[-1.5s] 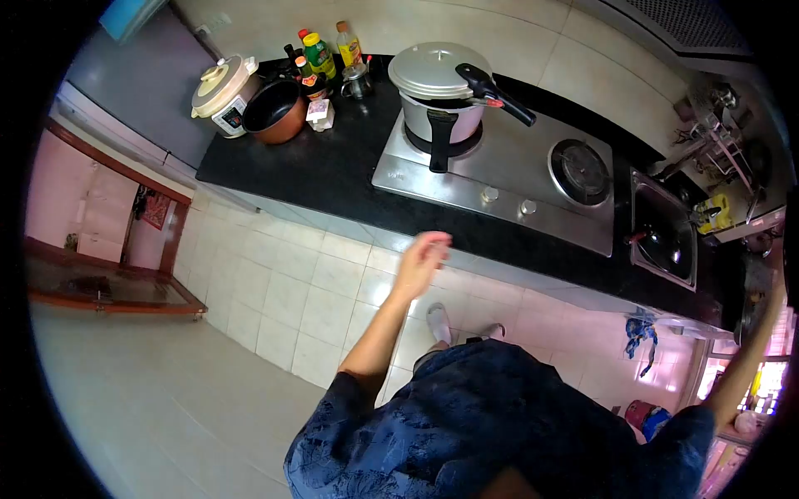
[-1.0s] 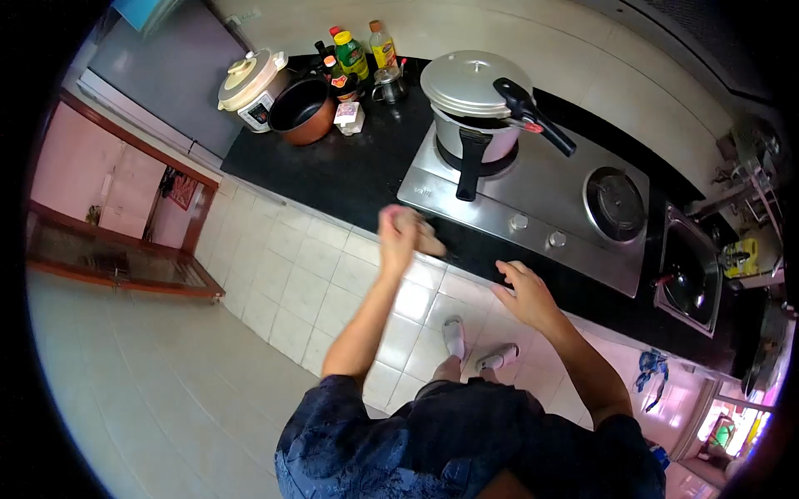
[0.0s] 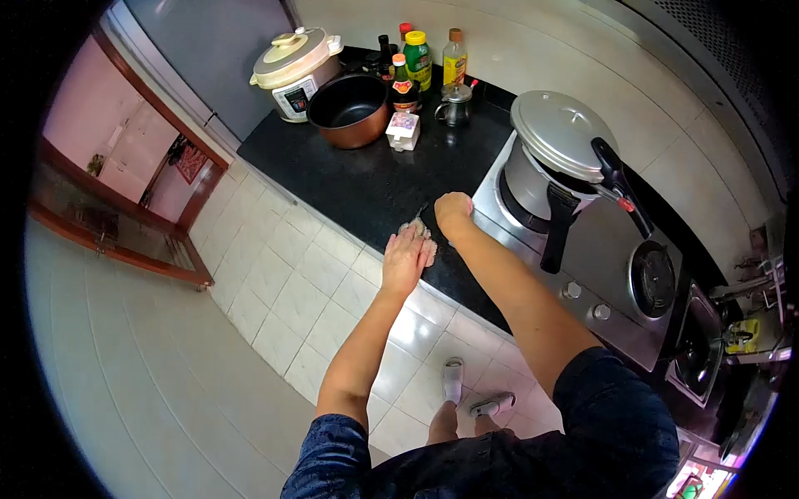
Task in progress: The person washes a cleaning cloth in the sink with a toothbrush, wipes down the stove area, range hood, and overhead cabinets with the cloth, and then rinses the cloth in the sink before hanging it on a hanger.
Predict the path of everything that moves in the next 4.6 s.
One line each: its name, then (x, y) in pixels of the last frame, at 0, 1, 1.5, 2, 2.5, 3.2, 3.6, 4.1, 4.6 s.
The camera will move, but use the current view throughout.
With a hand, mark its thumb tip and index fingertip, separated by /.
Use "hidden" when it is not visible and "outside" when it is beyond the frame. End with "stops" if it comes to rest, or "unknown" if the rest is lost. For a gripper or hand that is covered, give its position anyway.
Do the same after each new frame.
beige cleaning cloth: (418, 230) (505, 228) (508, 226) (554, 264) (497, 184) (630, 313) (609, 339) (678, 407) (704, 421)
left hand: (423, 252)/(422, 234) (520, 246)/(516, 232) (534, 241)/(529, 232) (558, 252)/(552, 253) (498, 199)/(494, 192) (631, 320)/(628, 317) (603, 348)/(605, 346) (668, 416)/(674, 411) (696, 428)/(701, 424)
right hand: (445, 214)/(445, 214) (566, 452)/(567, 454) (558, 467)/(559, 471) (554, 448)/(554, 450) (517, 489)/(516, 494) (547, 473)/(544, 477) (551, 498)/outside outside outside

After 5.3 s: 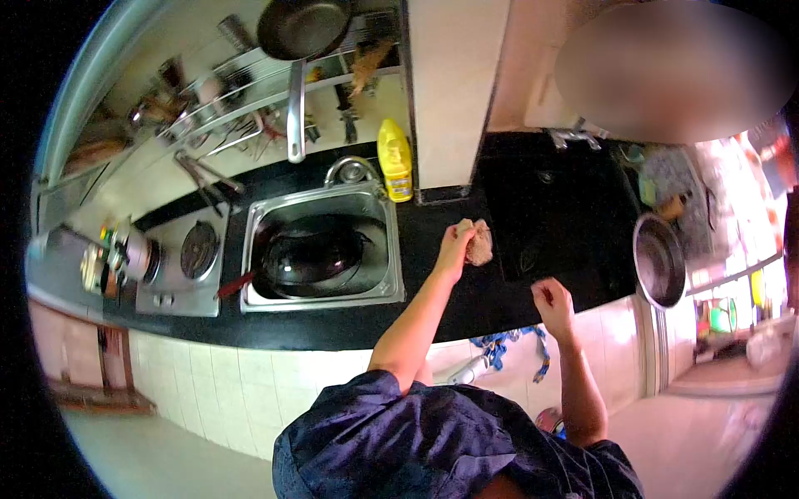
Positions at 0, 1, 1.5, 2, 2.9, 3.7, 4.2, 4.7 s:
beige cleaning cloth: (478, 243) (409, 181) (409, 182) (425, 207) (534, 218) stops
left hand: (470, 230)/(469, 228) (396, 178)/(395, 167) (395, 180)/(394, 169) (413, 204)/(411, 191) (536, 237)/(534, 224) (525, 220)/(522, 218) (389, 137)/(398, 156) (386, 146)/(388, 157)
right hand: (535, 291)/(537, 291) (402, 164)/(407, 159) (402, 160)/(399, 153) (462, 196)/(463, 194) (538, 206)/(540, 209) (549, 211)/(547, 204) (550, 222)/(547, 214) (549, 222)/(550, 209)

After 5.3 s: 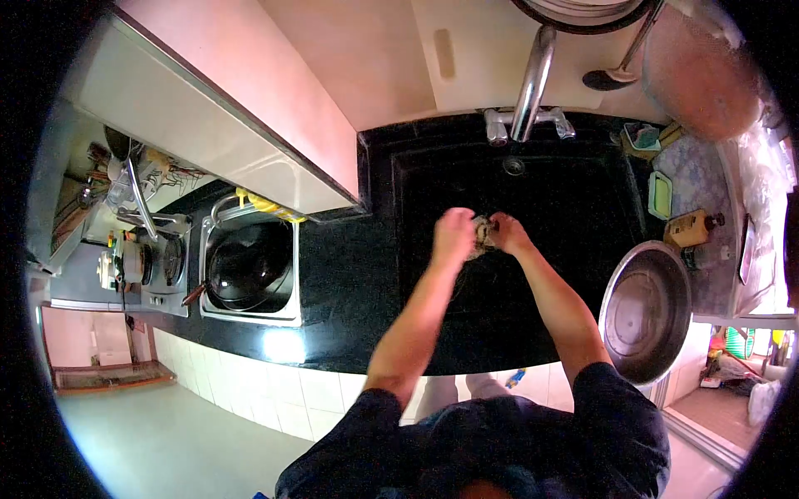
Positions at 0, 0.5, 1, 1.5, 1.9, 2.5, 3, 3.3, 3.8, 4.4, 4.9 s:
beige cleaning cloth: (482, 236) (444, 231) (449, 212) (497, 220) (509, 209) (493, 233) (461, 236) (466, 243) (489, 212) (487, 210) (477, 238)
left hand: (464, 220)/(468, 216) (470, 260)/(459, 236) (446, 225)/(437, 209) (485, 229)/(480, 214) (504, 200)/(499, 197) (487, 264)/(487, 242) (473, 269)/(472, 246) (474, 264)/(472, 242) (475, 204)/(493, 202) (490, 214)/(494, 212) (478, 272)/(474, 249)
right hand: (490, 230)/(493, 219) (461, 232)/(470, 231) (521, 185)/(533, 185) (552, 134)/(574, 136) (558, 141)/(573, 136) (511, 189)/(534, 180) (458, 231)/(469, 236) (471, 226)/(480, 223) (481, 204)/(474, 199) (489, 194)/(488, 195) (473, 223)/(477, 223)

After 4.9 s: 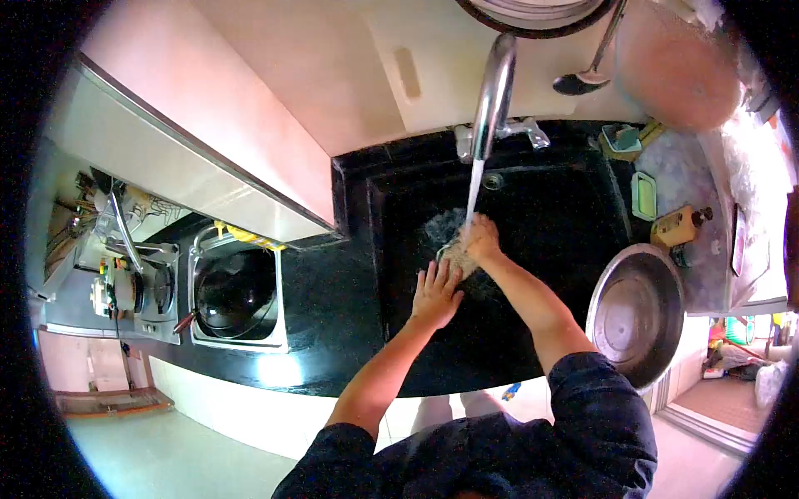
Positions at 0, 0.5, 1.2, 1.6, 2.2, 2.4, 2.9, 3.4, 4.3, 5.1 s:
beige cleaning cloth: (457, 257) (443, 261) (470, 232) (466, 229) (451, 248) (437, 254) (448, 244) (442, 260) (471, 242) (485, 243)
left hand: (459, 291)/(454, 268) (453, 283)/(450, 266) (463, 213)/(472, 213) (471, 214)/(481, 218) (455, 297)/(453, 272) (454, 299)/(453, 275) (450, 304)/(450, 281) (432, 243)/(444, 238) (465, 213)/(468, 218) (474, 220)/(475, 220)
right hand: (452, 241)/(457, 241) (454, 252)/(459, 250) (471, 223)/(470, 214) (454, 232)/(455, 220) (452, 244)/(456, 242) (448, 259)/(455, 257) (448, 252)/(456, 254) (438, 259)/(437, 257) (467, 229)/(463, 224) (484, 233)/(487, 219)

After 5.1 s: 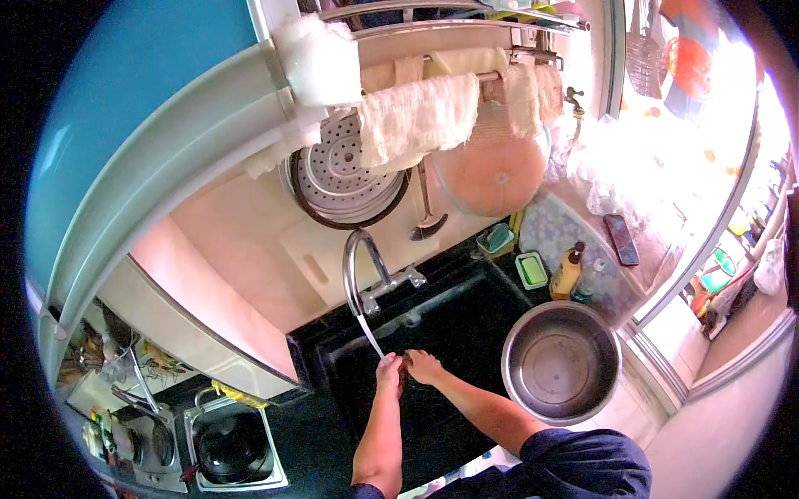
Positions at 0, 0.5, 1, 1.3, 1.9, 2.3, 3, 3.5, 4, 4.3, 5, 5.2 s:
beige cleaning cloth: (403, 364) (397, 368) (400, 395) (400, 404) (401, 418) (390, 405) (366, 399) (372, 391) (374, 387) stops
white and pink toothbrush: hidden hidden hidden (562, 14) (614, 18) (446, 350) (405, 357) (344, 360) (342, 352) (342, 368) (400, 323) (393, 333)
left hand: (394, 352)/(397, 353) (390, 349)/(395, 361) (405, 388)/(402, 393) (409, 387)/(400, 393) (407, 402)/(402, 400) (426, 372)/(425, 365) (407, 399)/(394, 391) (405, 401)/(393, 387) stops
right hand: (406, 359)/(407, 349) (439, 332)/(443, 326) (555, 73)/(558, 77) (568, 13)/(584, 24) (617, 1)/(624, 8) (433, 309)/(442, 307) (407, 362)/(411, 359) (359, 355)/(355, 354) (359, 348)/(355, 348) (355, 366)/(353, 367) (410, 329)/(411, 323) (407, 332)/(405, 325)

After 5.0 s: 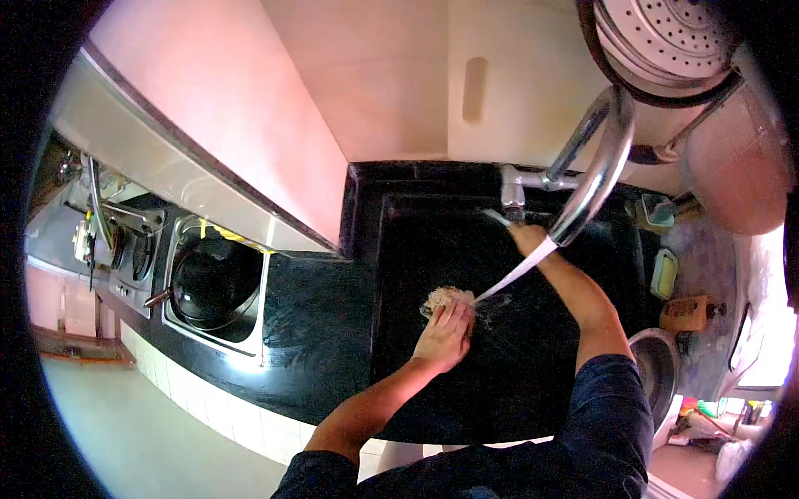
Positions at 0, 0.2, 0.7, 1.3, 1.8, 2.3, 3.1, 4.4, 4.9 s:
white and pink toothbrush: (499, 218) (482, 223) (602, 233) (621, 235) (567, 221) (576, 225) (599, 218) (608, 248) (592, 238)
right hand: (507, 234)/(510, 226) (499, 233)/(501, 223) (590, 242)/(591, 243) (610, 244)/(612, 244) (562, 229)/(562, 231) (578, 234)/(580, 235) (582, 223)/(583, 223) (595, 263)/(594, 264) (565, 243)/(565, 245)

